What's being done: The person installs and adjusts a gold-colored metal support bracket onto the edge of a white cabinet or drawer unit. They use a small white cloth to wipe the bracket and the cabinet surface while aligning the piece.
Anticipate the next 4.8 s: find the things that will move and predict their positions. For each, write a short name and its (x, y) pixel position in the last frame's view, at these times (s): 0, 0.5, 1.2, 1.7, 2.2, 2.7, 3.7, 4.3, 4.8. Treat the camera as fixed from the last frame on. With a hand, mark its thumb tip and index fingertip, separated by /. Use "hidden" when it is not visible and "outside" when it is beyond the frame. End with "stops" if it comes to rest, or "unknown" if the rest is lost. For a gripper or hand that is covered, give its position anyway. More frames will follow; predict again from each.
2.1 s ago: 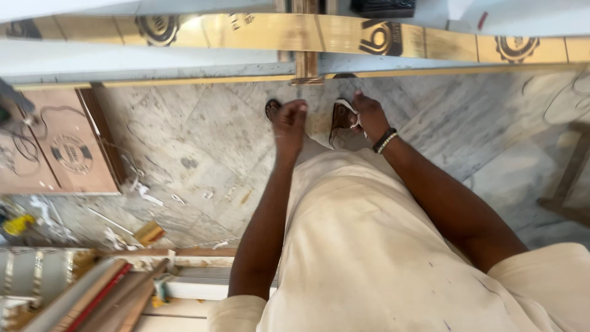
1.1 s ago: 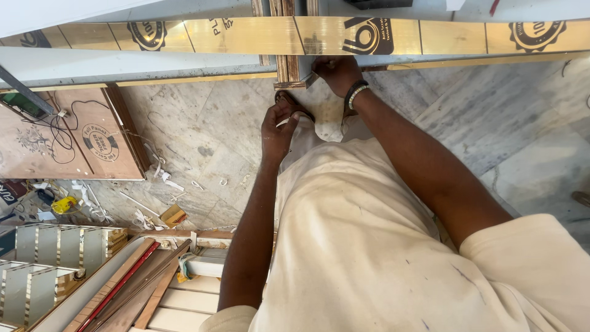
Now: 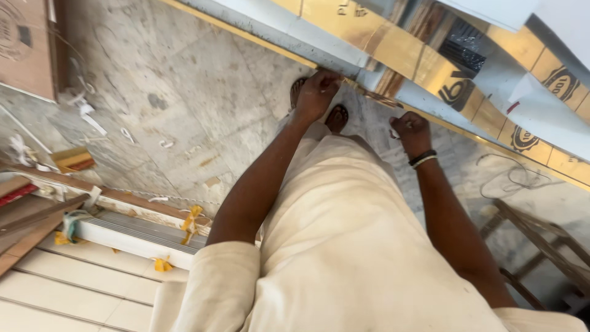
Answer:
thin gold edge strip: (373, 96) (375, 104) (374, 105) (374, 110) (366, 103) (346, 108) (336, 114) (334, 116) (326, 113)
small white cloth: (395, 129) (406, 145) (393, 154) (396, 149) (387, 144) (391, 119) (361, 108) (362, 110) hidden
left hand: (337, 84)/(337, 76) (350, 85)/(354, 76) (358, 75)/(354, 85) (356, 82)/(349, 87) (344, 85)/(344, 72) (339, 84)/(330, 88) (330, 90)/(334, 84) (324, 88)/(326, 86) (348, 73)/(347, 66)
right hand: (393, 120)/(399, 129) (403, 142)/(409, 136) (393, 150)/(400, 146) (394, 143)/(402, 140) (386, 134)/(391, 133) (393, 116)/(397, 113) (365, 98)/(362, 108) (366, 103)/(364, 115) (362, 100)/(361, 110)

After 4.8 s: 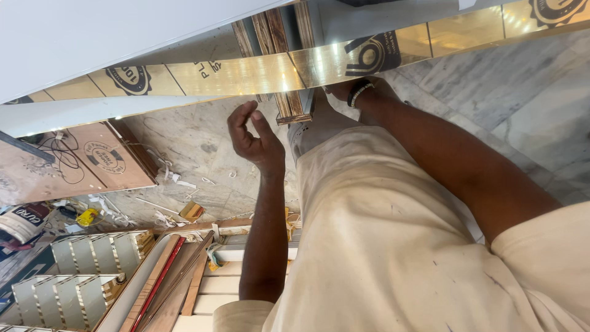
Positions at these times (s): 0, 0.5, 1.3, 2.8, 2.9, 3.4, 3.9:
thin gold edge strip: (295, 120) (296, 113) (304, 107) (354, 87) (357, 88) (358, 92) (354, 92)
small white cloth: hidden hidden (350, 99) (366, 98) (365, 94) (363, 99) (358, 103)
left hand: (255, 113)/(251, 107) (316, 114)/(296, 98) (273, 125)/(260, 111) (296, 75)/(293, 66) (297, 80)/(299, 74) (303, 75)/(303, 71) (304, 80)/(303, 76)
right hand: (326, 82)/(333, 91) (322, 83)/(325, 82) (349, 94)/(355, 92) (359, 83)/(361, 78) (362, 84)/(362, 78) (359, 88)/(359, 83) (348, 92)/(354, 88)

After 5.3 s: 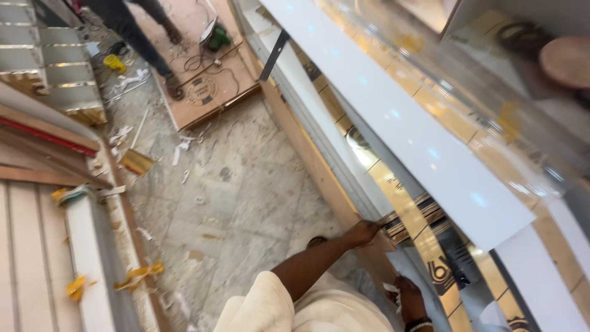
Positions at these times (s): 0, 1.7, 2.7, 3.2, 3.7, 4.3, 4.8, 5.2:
thin gold edge strip: (392, 251) (387, 249) (378, 245) (400, 258) (422, 309) (424, 307) outside outside
small white cloth: (392, 294) (391, 287) (387, 284) (375, 281) (369, 289) (377, 292) (417, 331) outside
left hand: (385, 224)/(383, 228) (372, 234)/(370, 232) (361, 249)/(361, 253) (376, 265)/(375, 270) (383, 276)/(379, 282) (382, 289)/(392, 289) (397, 323)/(404, 318) outside
right hand: (399, 270)/(392, 279) (398, 275)/(393, 278) (396, 276)/(390, 273) (387, 271)/(384, 271) (384, 283)/(384, 284) (397, 287)/(394, 285) (445, 327)/outside outside

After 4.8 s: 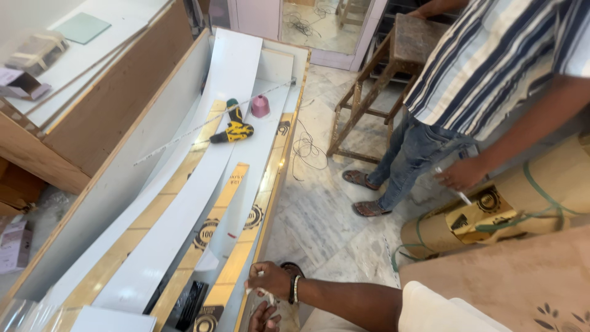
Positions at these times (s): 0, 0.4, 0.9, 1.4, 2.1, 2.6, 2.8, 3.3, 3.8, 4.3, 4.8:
thin gold edge strip: (249, 281) (281, 159) (281, 159) (281, 159) (292, 119) (295, 90) (293, 86) (281, 132) (282, 119) (283, 96) (286, 135)
small white cloth: (265, 295) (250, 234) (255, 217) (259, 201) (268, 150) (270, 135) (269, 136) (263, 154) (267, 145) (267, 123) hidden
left hand: (273, 302)/(263, 294) (260, 220)/(265, 220) (253, 192)/(258, 186) (254, 189)/(259, 195) (270, 143)/(270, 147) (274, 129)/(274, 134) (273, 130)/(273, 134) (264, 147)/(265, 150) (270, 136)/(272, 141) (268, 117)/(276, 124) (277, 132)/(279, 133)
right hand: (245, 282)/(254, 282) (244, 238)/(240, 236) (256, 188)/(249, 175) (302, 125)/(295, 127) (320, 70)/(307, 81) (316, 54)/(305, 69) (307, 51)/(301, 63) (308, 62)/(308, 67) (309, 58)/(307, 65) (307, 60)/(304, 67) (306, 69)/(307, 74)

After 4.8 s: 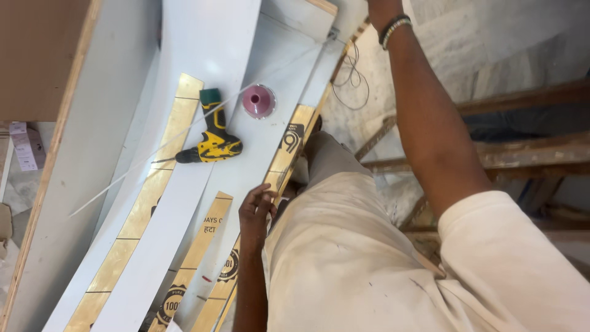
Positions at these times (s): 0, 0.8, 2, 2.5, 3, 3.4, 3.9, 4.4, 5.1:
thin gold edge strip: (280, 194) (280, 146) (321, 104) (322, 101) (317, 113) (295, 172) (278, 217) (275, 227) (275, 227)
left hand: (266, 195)/(271, 188) (361, 42)/(357, 42) (352, 36)/(350, 36) (346, 45)/(336, 42) (346, 40)/(340, 39) (347, 50)/(339, 53) (335, 46)/(333, 51) (335, 42)/(330, 46) (330, 68)/(334, 75)
right hand: outside (358, 8)/(340, 5) outside outside outside outside outside stops

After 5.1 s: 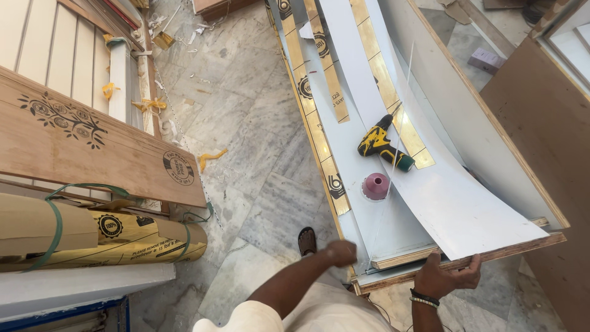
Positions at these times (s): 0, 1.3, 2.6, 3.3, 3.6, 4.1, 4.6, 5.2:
thin gold edge strip: (304, 124) (304, 129) (336, 222) (319, 168) (312, 146) (309, 137) (309, 137) (312, 148)
left hand: (353, 259)/(346, 258) (367, 278)/(362, 276) (359, 276)/(364, 277) (360, 276)/(364, 277) (358, 276)/(360, 277) (356, 273)/(357, 275) (356, 272)/(359, 275) (349, 268)/(347, 265)
right hand: (438, 256)/(473, 259) (441, 257)/(476, 259) (448, 262)/(493, 265) (446, 264)/(483, 261) (444, 261)/(477, 260) stops

